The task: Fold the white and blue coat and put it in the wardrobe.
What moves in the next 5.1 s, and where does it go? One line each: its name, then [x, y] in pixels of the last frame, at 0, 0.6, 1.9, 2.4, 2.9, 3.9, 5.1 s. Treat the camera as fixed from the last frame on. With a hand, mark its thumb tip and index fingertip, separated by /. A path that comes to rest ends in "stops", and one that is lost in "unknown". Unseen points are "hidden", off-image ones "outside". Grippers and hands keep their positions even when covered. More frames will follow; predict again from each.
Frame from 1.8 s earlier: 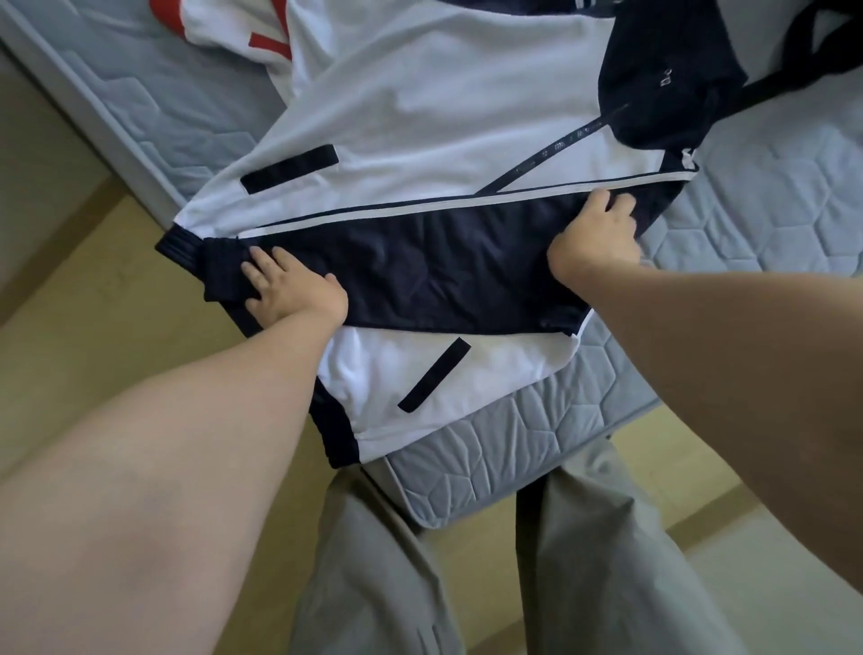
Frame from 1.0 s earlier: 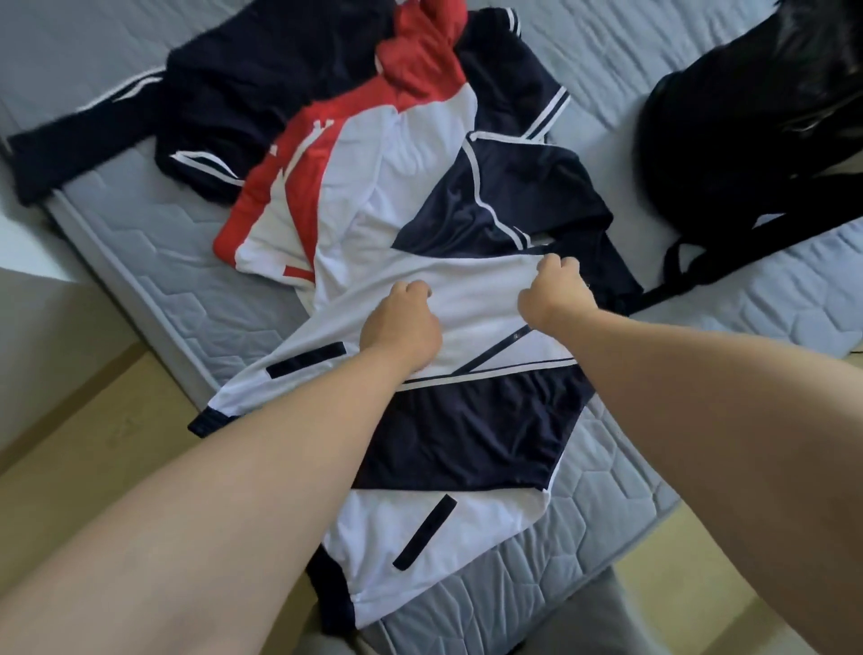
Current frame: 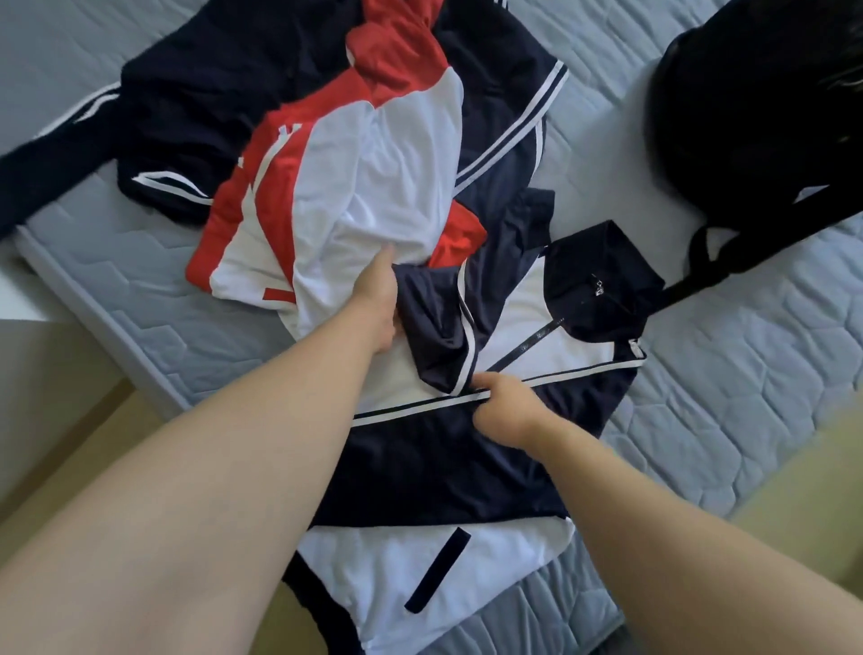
white and navy jacket: [452, 405] [447, 422] [438, 434] [431, 428] [434, 431] [455, 408] [443, 406]
left hand: [407, 257]/[424, 270] [394, 313]/[397, 314] [314, 520]/[341, 523] unknown
right hand: [487, 414]/[459, 389] [473, 401]/[468, 383] [396, 539]/[365, 552] [391, 547]/[404, 540] [419, 572]/[453, 550] [532, 273]/[545, 261] [417, 501]/[418, 490]

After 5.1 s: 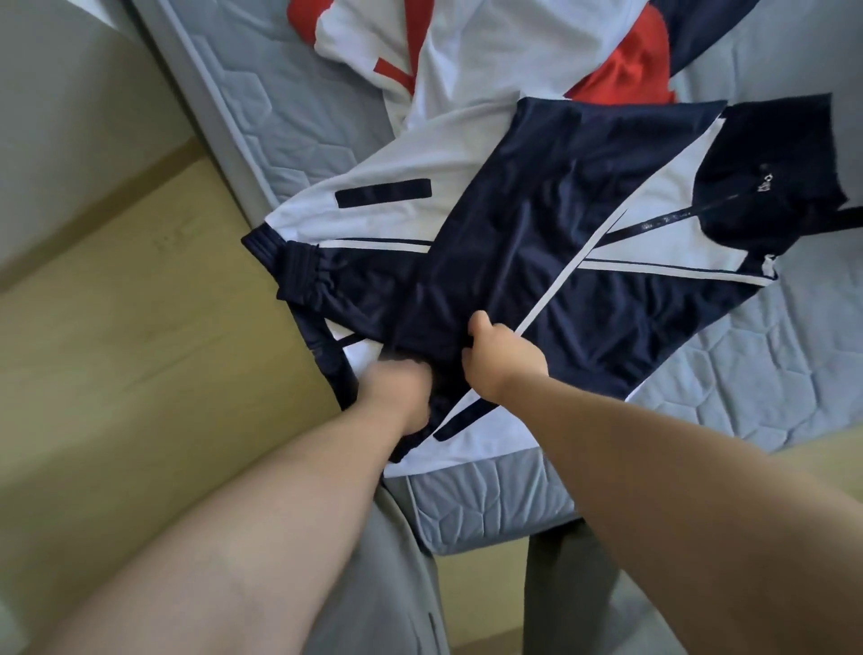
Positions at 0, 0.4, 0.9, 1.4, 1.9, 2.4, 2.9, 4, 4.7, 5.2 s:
white and navy jacket: [533, 263] [565, 283] [595, 285] [659, 273] [635, 304] [525, 296] [494, 290] [508, 306] [534, 325] [707, 309]
left hand: [423, 396]/[418, 376] [608, 214]/[621, 194] [725, 119]/[706, 104] [836, 79]/[845, 66] [749, 97]/[745, 116] [435, 208]/[480, 214] [406, 270]/[403, 264] [518, 176]/[551, 118] [562, 157]/[557, 149] [680, 125]/[674, 125]
right hand: [476, 346]/[480, 336] [721, 286]/[736, 298] [754, 259]/[748, 273] [853, 259]/[862, 257] [760, 283]/[758, 298] [463, 371]/[472, 369] [452, 361]/[459, 358] [588, 341]/[596, 315] [600, 399]/[604, 383] outside

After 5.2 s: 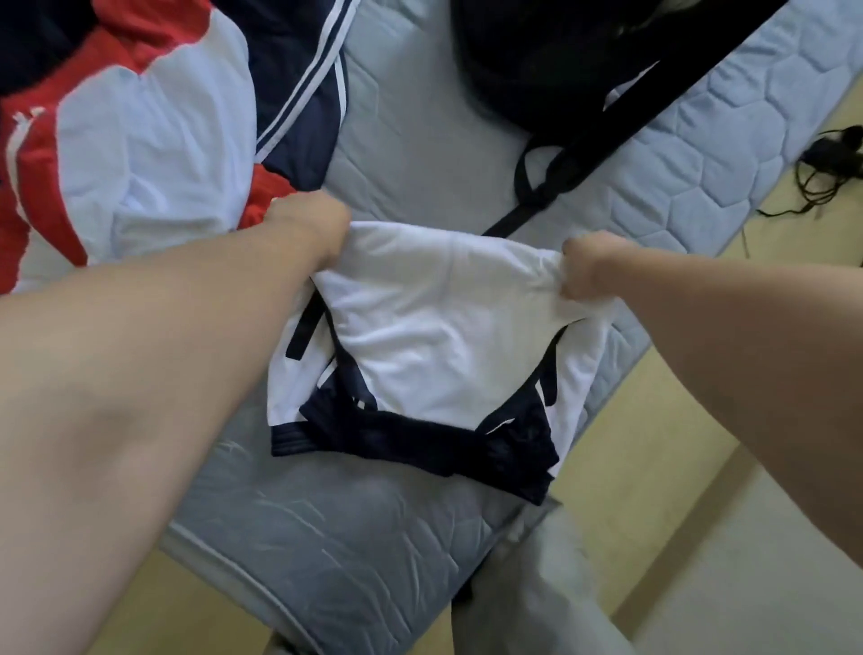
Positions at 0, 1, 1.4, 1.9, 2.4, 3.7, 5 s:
white and navy jacket: [438, 351] [417, 398] [416, 402] [426, 414] [409, 390] [406, 352] [418, 350]
left hand: [312, 242]/[324, 236] [275, 457]/[284, 433] [303, 395]/[310, 373] [320, 388]/[333, 360] [295, 389]/[291, 373] [398, 384]/[385, 349] [401, 368]/[400, 363]
right hand: [564, 290]/[576, 274] [550, 480]/[533, 461] [498, 447]/[507, 436] [517, 424]/[518, 387] [535, 379]/[526, 355] [440, 327]/[434, 300] [457, 290]/[500, 312]

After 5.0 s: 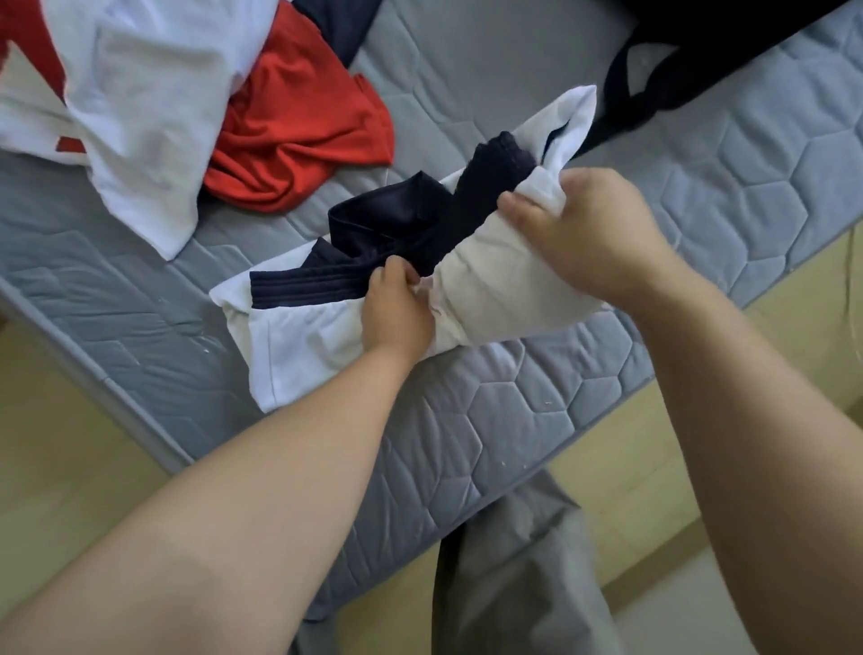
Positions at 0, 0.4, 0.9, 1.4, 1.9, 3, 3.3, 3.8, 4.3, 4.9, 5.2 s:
white and navy jacket: [438, 270] [296, 271] [301, 319] [317, 322] [306, 313] hidden hidden hidden hidden hidden hidden
right hand: [505, 191]/[553, 233] [286, 297]/[325, 324] [240, 381]/[243, 362] [336, 266]/[346, 220] [334, 246]/[359, 198] unknown

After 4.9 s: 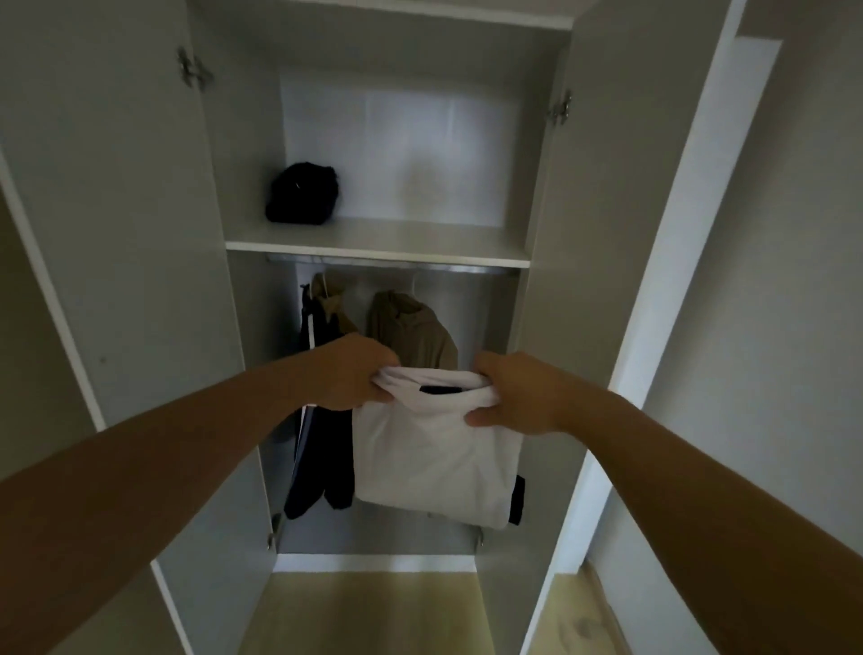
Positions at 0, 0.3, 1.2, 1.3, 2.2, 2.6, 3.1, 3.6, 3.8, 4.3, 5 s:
white and navy jacket: [434, 446] [422, 325] [447, 169] [455, 173] [465, 220] [466, 219] [462, 211] [452, 193] [452, 193] hidden hidden
left hand: [396, 393]/[385, 387] [383, 282]/[377, 281] [425, 151]/[424, 149] [428, 169]/[431, 165] [460, 223]/[459, 215] [462, 221]/[461, 217] [455, 206]/[452, 201] [479, 199]/[484, 207] [503, 215]/[514, 218] [590, 403]/[588, 428] unknown
right hand: [462, 416]/[472, 391] [443, 296]/[462, 274] [478, 155]/[484, 150] [483, 172]/[485, 166] [473, 226]/[479, 224] [471, 220]/[481, 214] [475, 209]/[484, 206] [499, 196]/[498, 207] [527, 216]/[535, 217] [612, 433]/[631, 453] unknown

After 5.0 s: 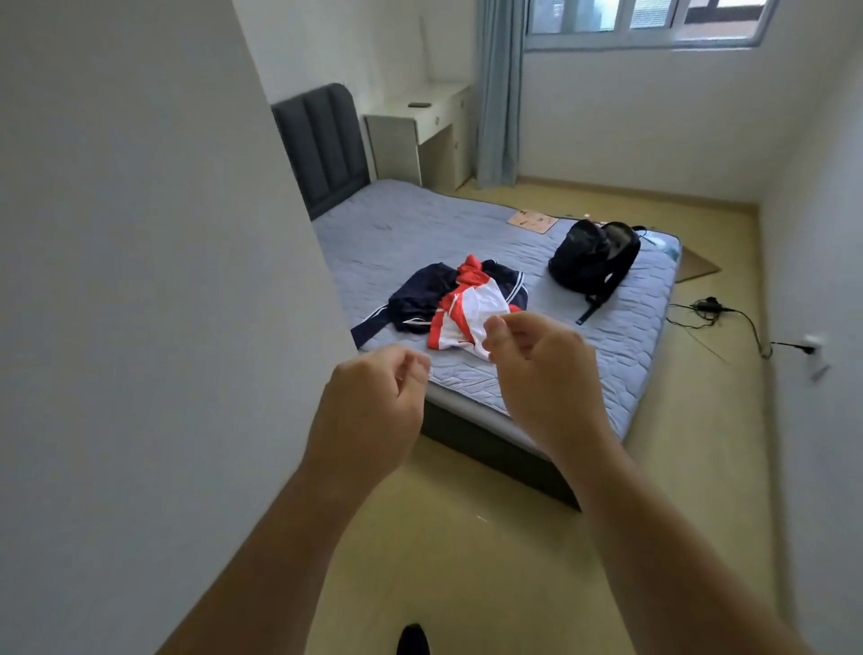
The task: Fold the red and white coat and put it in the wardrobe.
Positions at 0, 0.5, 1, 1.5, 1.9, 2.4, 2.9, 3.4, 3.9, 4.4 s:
red and white jacket: [468, 311] [468, 311] [468, 311] [468, 311] [476, 310] [474, 299] [463, 258] [498, 226] [552, 216] [580, 232]
left hand: [420, 355]/[420, 381] [427, 249]/[428, 258] [445, 246]/[445, 248] [450, 278]/[452, 281] [462, 304]/[461, 302] [465, 304]/[461, 306] [474, 234]/[475, 234] [498, 139]/[494, 140] [567, 75]/[557, 96] [578, 117]/[584, 103]
right hand: [497, 316]/[485, 333] [480, 239]/[478, 246] [491, 229]/[487, 236] [476, 260]/[478, 262] [484, 288]/[487, 291] [478, 299]/[484, 304] [452, 249]/[470, 257] [509, 181]/[514, 172] [582, 108]/[583, 119] [631, 153]/[650, 135]

